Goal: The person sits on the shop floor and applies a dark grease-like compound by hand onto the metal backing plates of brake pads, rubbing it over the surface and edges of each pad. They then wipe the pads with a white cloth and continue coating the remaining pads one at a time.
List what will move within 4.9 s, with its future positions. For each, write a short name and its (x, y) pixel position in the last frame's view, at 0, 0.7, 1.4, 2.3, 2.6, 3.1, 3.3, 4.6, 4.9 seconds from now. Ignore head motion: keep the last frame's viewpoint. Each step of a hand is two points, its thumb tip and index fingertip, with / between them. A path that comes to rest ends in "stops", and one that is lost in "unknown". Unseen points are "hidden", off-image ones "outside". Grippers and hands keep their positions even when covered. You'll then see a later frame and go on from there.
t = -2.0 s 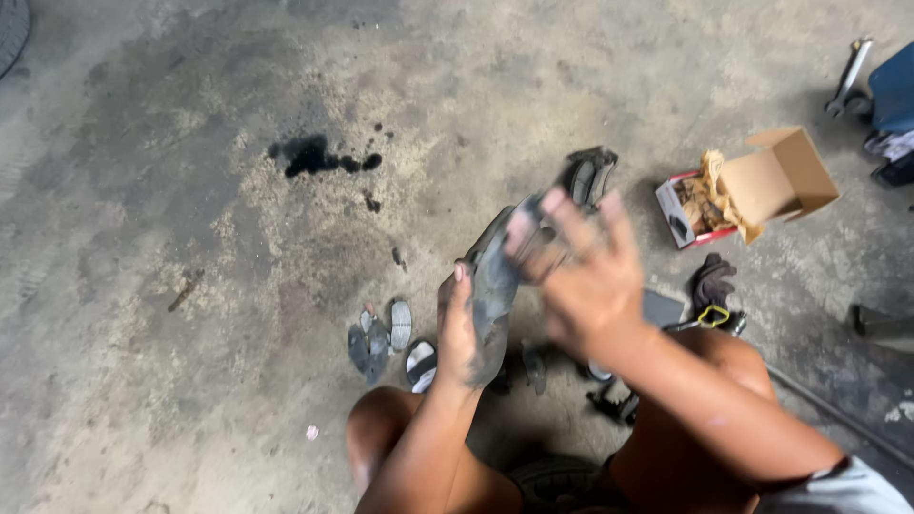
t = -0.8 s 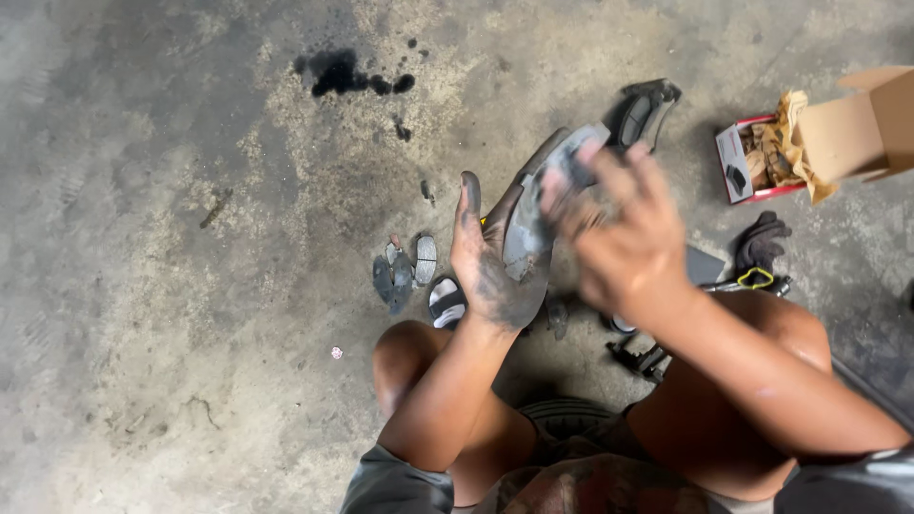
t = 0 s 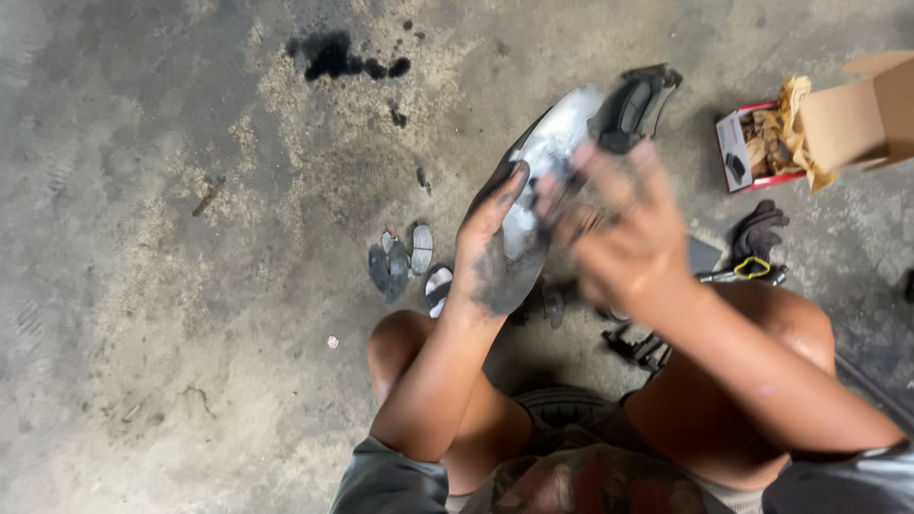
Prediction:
gray metal brake pad backing plate: (543, 164) (538, 169) (544, 167) (549, 178) (543, 188) (554, 196) (558, 203) (559, 214) (560, 211)
small dark piece of sandpaper: (547, 186) (559, 187) (533, 234) (573, 164) (584, 160) (601, 155) (609, 141) (591, 155) (594, 152)
left hand: (510, 178)/(538, 169) (497, 192)/(527, 171) (501, 178)/(544, 161) (508, 198)/(539, 179) (505, 200)/(530, 176) (507, 216)/(535, 186) (524, 205)/(555, 179) (554, 259)/(567, 172) (562, 257)/(572, 175)
right hand: (584, 238)/(549, 210) (603, 233)/(560, 209) (577, 264)/(539, 242) (594, 223)/(563, 191) (585, 236)/(562, 197) (607, 220)/(581, 187) (628, 194)/(603, 159) (624, 194)/(597, 169) (623, 191)/(602, 168)

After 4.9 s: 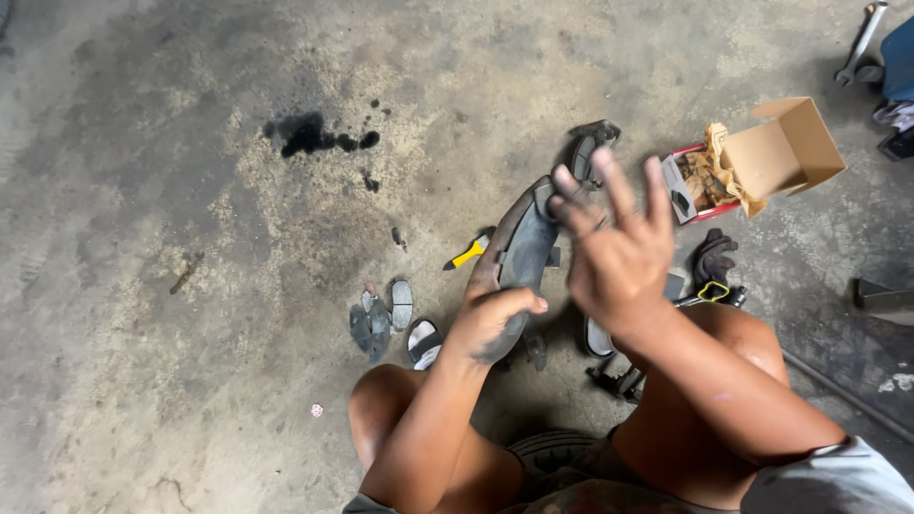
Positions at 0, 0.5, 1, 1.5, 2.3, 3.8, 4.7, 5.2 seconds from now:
gray metal brake pad backing plate: (526, 254) (528, 256) (530, 255) (513, 252) (500, 238) (512, 240) (489, 221) (481, 221)
small dark piece of sandpaper: (546, 198) (544, 194) (556, 183) (544, 215) (524, 263) (509, 302) (481, 249) (475, 253)
left hand: (533, 297)/(532, 221) (520, 289)/(522, 225) (518, 286)/(525, 227) (468, 229)/(526, 221) (463, 224)/(490, 199) (475, 233)/(496, 205) (434, 199)/(485, 178) (426, 208)/(468, 171)
right hand: (577, 230)/(554, 211) (584, 233)/(554, 205) (589, 224)/(562, 202) (551, 267)/(535, 256) (556, 272)/(546, 246) (523, 321)/(504, 284) (509, 297)/(485, 255) (510, 303)/(476, 254)

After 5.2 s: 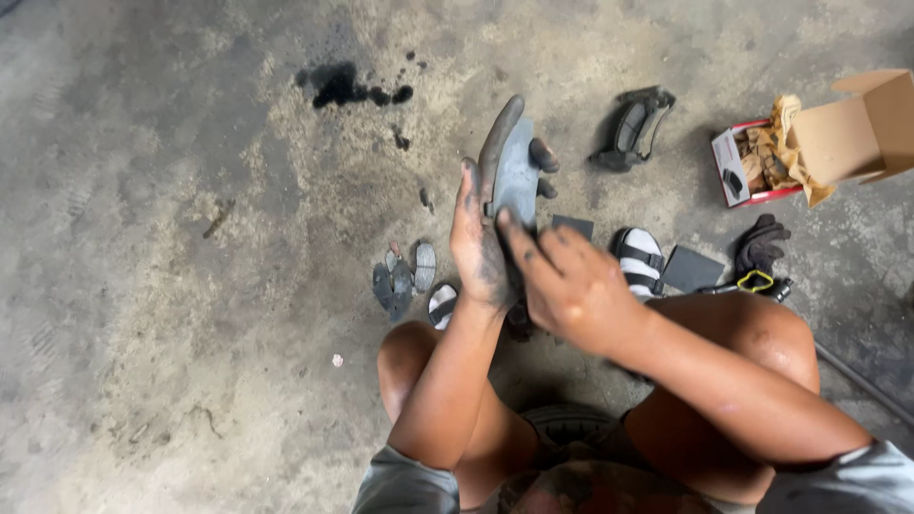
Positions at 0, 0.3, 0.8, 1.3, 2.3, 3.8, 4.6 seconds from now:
gray metal brake pad backing plate: (516, 188) (510, 187) (507, 191) (492, 193) (500, 197) (514, 185) (509, 185)
small dark piece of sandpaper: (506, 223) (506, 215) (502, 231) (493, 245) (484, 250) (494, 216) (499, 211)
left hand: (459, 171)/(506, 134) (455, 169)/(503, 130) (455, 174)/(504, 131) (436, 173)/(488, 121) (431, 157)/(511, 115) (415, 166)/(514, 126) (445, 161)/(512, 122)
right hand: (537, 277)/(507, 223) (535, 281)/(507, 225) (528, 286)/(504, 233) (524, 296)/(490, 241) (516, 287)/(482, 231) (519, 260)/(499, 217) (526, 247)/(501, 194)

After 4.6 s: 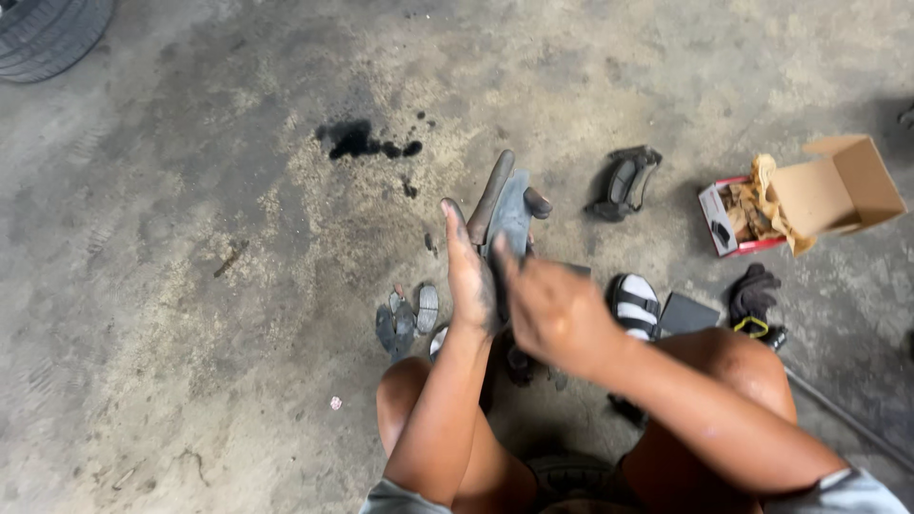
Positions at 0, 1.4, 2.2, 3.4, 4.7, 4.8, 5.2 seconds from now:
gray metal brake pad backing plate: (508, 228) (477, 231) (477, 233) (495, 219) stops
small dark piece of sandpaper: (498, 251) (486, 279) (496, 274) (503, 282) (511, 288) (516, 272) (510, 283)
left hand: (449, 206)/(511, 172) (471, 222)/(484, 160) (465, 248)/(494, 181) (481, 231)/(493, 218) (487, 234)/(524, 199) (475, 236)/(511, 209) (478, 229)/(520, 190)
right hand: (524, 286)/(501, 236) (514, 313)/(486, 274) (519, 314)/(498, 267) (528, 303)/(509, 264) (536, 312)/(512, 274) (542, 305)/(516, 264) (536, 307)/(516, 266)

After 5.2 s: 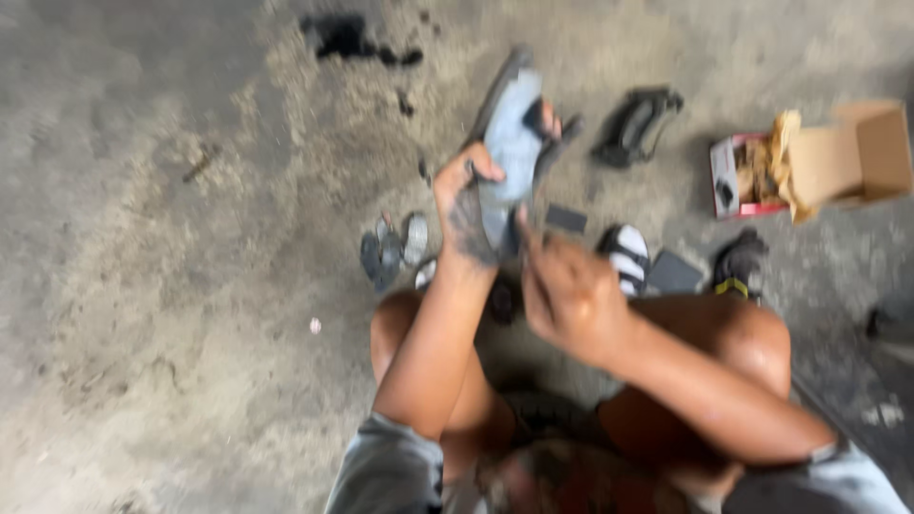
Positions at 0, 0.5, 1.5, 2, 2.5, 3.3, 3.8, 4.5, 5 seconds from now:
gray metal brake pad backing plate: (510, 154) (516, 164) (515, 137) (511, 121) (514, 124) (553, 121) (559, 119) (563, 113) (546, 116)
small dark piece of sandpaper: (516, 226) (519, 223) (503, 165) (508, 169) (518, 182) (527, 182) (539, 152) (539, 154) (522, 171)
left hand: (491, 164)/(542, 125) (500, 188)/(513, 171) (470, 110)/(498, 103) (499, 65)/(527, 36) (519, 62)/(546, 47) (549, 79)/(600, 44) (553, 62)/(613, 44) (562, 62)/(612, 30) (533, 67)/(595, 38)
right hand: (537, 253)/(525, 209) (531, 262)/(521, 211) (514, 220)/(504, 185) (509, 186)/(505, 166) (519, 186)/(514, 164) (540, 192)/(530, 146) (538, 179)/(536, 157) (537, 179)/(531, 125) (529, 182)/(517, 134)

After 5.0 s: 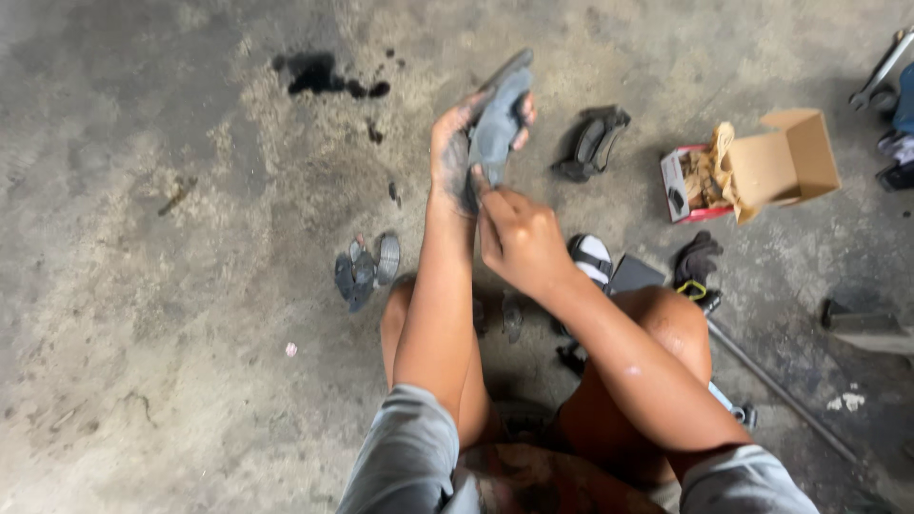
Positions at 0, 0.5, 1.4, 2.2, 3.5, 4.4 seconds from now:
gray metal brake pad backing plate: (494, 131) (503, 128) (497, 127) (512, 123) (496, 139) (477, 138)
small dark piece of sandpaper: (474, 183) (479, 156) (476, 167) (494, 145) (481, 206) (468, 194)
left hand: (477, 87)/(533, 59) (490, 84)/(539, 59) (482, 82)/(533, 64) (490, 84)/(534, 73) (480, 100)/(514, 72) (456, 99)/(492, 68)
right hand: (482, 194)/(467, 149) (485, 187)/(474, 148) (486, 199)/(469, 143) (501, 172)/(487, 141) (503, 220)/(481, 183) (492, 218)/(472, 180)

